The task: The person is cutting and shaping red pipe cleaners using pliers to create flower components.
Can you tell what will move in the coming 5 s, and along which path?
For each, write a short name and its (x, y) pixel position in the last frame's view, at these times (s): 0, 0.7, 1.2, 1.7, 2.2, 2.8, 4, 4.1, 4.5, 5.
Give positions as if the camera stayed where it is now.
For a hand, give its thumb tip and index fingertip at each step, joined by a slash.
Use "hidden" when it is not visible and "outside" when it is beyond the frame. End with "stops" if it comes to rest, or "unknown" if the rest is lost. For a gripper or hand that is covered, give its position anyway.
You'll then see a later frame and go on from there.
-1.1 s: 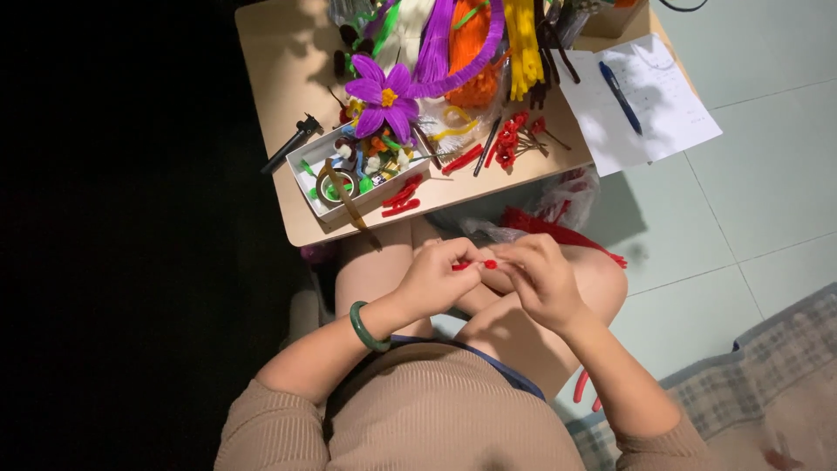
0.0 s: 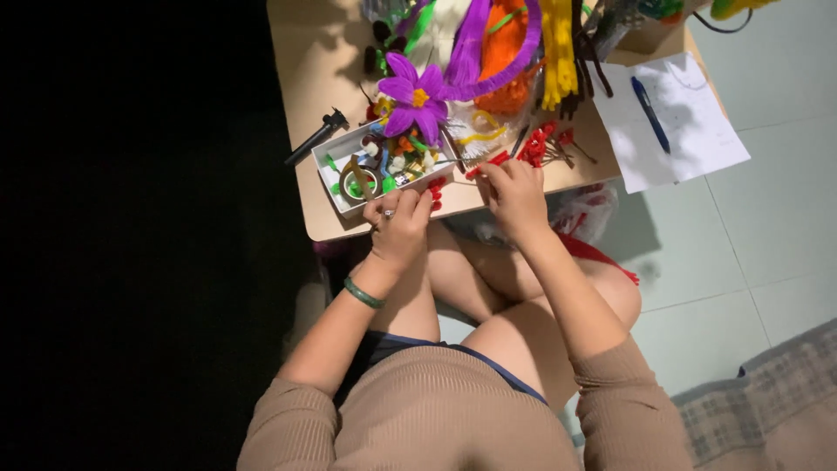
short red pipe cleaner piece: (489, 166) (490, 185) (503, 254) (501, 268) (505, 279) (504, 289) (510, 288) (508, 280) (507, 282) (495, 262)
short red pipe cleaner piece: (485, 165) (486, 184) (491, 256) (491, 260) (481, 269) (494, 273) (512, 305) (495, 278) (494, 265) (483, 266)
left hand: (431, 198)/(432, 194) (424, 220)/(424, 213) (498, 278)/(497, 264) (493, 270)/(497, 267) (504, 277)/(498, 278) (497, 286)/(490, 292) (497, 290)/(504, 284) (486, 284)/(489, 281) (497, 285)/(487, 290) (476, 273)/(489, 259)
right hand: (479, 178)/(480, 169) (495, 183)/(490, 184) (501, 257)/(500, 242) (506, 262)/(512, 258) (495, 273)/(493, 264) (507, 290)/(506, 287) (518, 284)/(512, 293) (521, 276)/(509, 279) (500, 286)/(505, 273) (517, 255)/(503, 266)

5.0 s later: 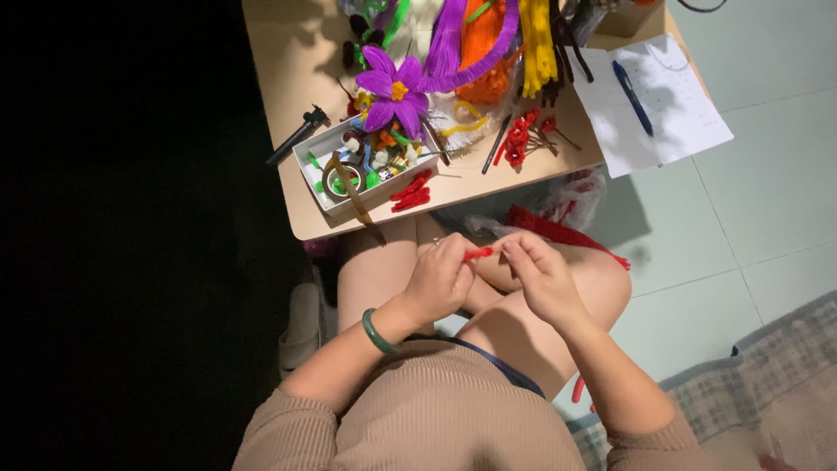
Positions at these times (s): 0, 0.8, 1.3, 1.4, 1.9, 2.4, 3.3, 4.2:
short red pipe cleaner piece: (484, 251) (440, 212) (439, 191) stops
short red pipe cleaner piece: (469, 256) (419, 219) (452, 230) (464, 239) (477, 276) (473, 273) (486, 271) (485, 285)
left hand: (466, 264)/(478, 249) (441, 224)/(427, 216) (438, 240)/(444, 242) (449, 246)/(454, 249) (468, 272)/(471, 279) (468, 273)/(465, 276) (474, 274)/(473, 268) (481, 293)/(486, 287)
right hand: (506, 244)/(492, 255) (455, 208)/(459, 208) (463, 219)/(453, 218) (470, 231)/(464, 233) (484, 261)/(487, 271) (478, 273)/(482, 275) (489, 283)/(494, 252) (498, 286)/(497, 288)

